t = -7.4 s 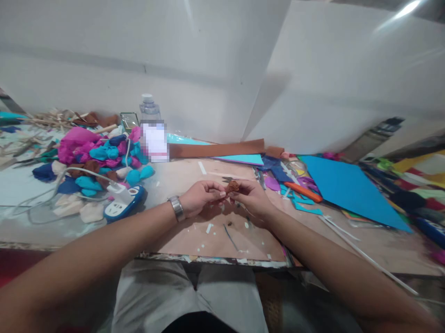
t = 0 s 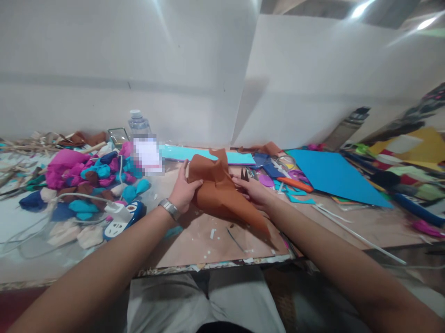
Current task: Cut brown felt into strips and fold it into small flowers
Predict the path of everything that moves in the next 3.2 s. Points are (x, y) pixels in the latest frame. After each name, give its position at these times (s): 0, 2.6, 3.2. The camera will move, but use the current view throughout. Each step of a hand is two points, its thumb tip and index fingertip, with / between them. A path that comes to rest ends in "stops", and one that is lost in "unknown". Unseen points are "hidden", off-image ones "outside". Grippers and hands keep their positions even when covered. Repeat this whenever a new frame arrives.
left hand: (207, 179)/(190, 158) (203, 178)/(197, 170) (215, 190)/(208, 177)

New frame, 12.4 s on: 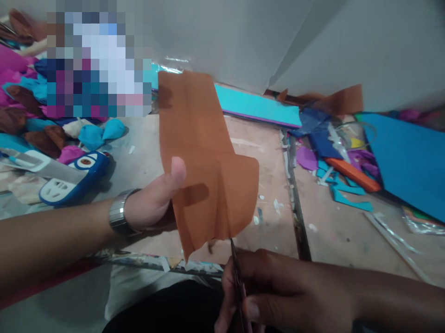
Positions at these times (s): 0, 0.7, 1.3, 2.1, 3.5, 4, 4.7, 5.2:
small thread snips: (238, 282) (237, 277) (236, 260) (250, 272) (250, 274) (310, 286) (277, 214) (279, 206)
left hand: (186, 153)/(233, 163) (187, 152)/(250, 177) (185, 151)/(249, 172) (185, 149)/(239, 156) (182, 141)/(240, 155) (206, 167)/(229, 169) (227, 182)/(244, 189) (228, 188)/(243, 182)
right hand: (240, 313)/(235, 314) (228, 281)/(232, 294) (229, 284)/(240, 288) (243, 264)/(248, 284) (245, 266)/(244, 291) (285, 308)/(300, 300) (247, 212)/(238, 204) (243, 204)/(249, 213)

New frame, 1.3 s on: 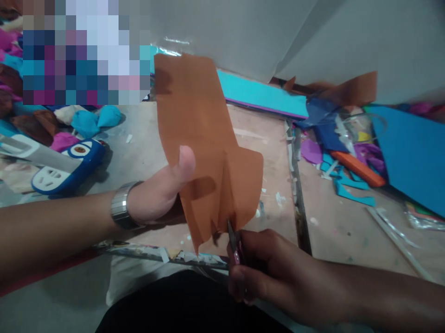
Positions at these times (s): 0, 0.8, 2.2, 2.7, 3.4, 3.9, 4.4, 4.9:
brown felt sheet: (204, 151) (204, 149) (200, 149) (205, 147) (209, 160) (212, 156) stops
small thread snips: (236, 252) (251, 264) (251, 266) (316, 279) (281, 206) (283, 198) (286, 202) (298, 195)
left hand: (185, 136)/(254, 161) (185, 135)/(243, 144) (182, 126)/(244, 144) (208, 156)/(231, 159) (230, 172)/(247, 180) (230, 178)/(247, 172) (231, 177)/(238, 174) (226, 169)/(235, 168)
right hand: (229, 276)/(240, 279) (244, 257)/(249, 276) (247, 258)/(245, 283) (289, 301)/(303, 292) (249, 204)/(239, 196) (245, 196)/(251, 206) (245, 201)/(255, 218) (250, 197)/(257, 209)

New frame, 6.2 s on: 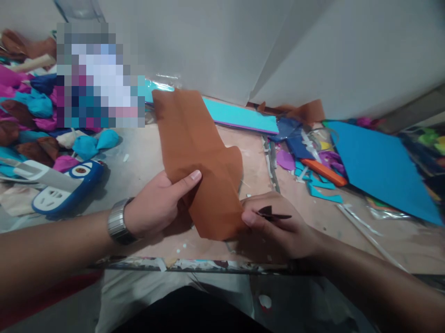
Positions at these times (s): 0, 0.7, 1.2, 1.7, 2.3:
small thread snips: (270, 216) (262, 218) (237, 254) (238, 263) (244, 259)
left hand: (205, 168)/(214, 162) (202, 176)/(209, 169) (192, 168)/(203, 170) (192, 171)/(201, 171) (194, 177)/(200, 178)
right hand: (241, 215)/(253, 238) (292, 220)/(253, 240) (245, 267)/(224, 280) (243, 273)/(228, 297) (246, 264)/(243, 286)

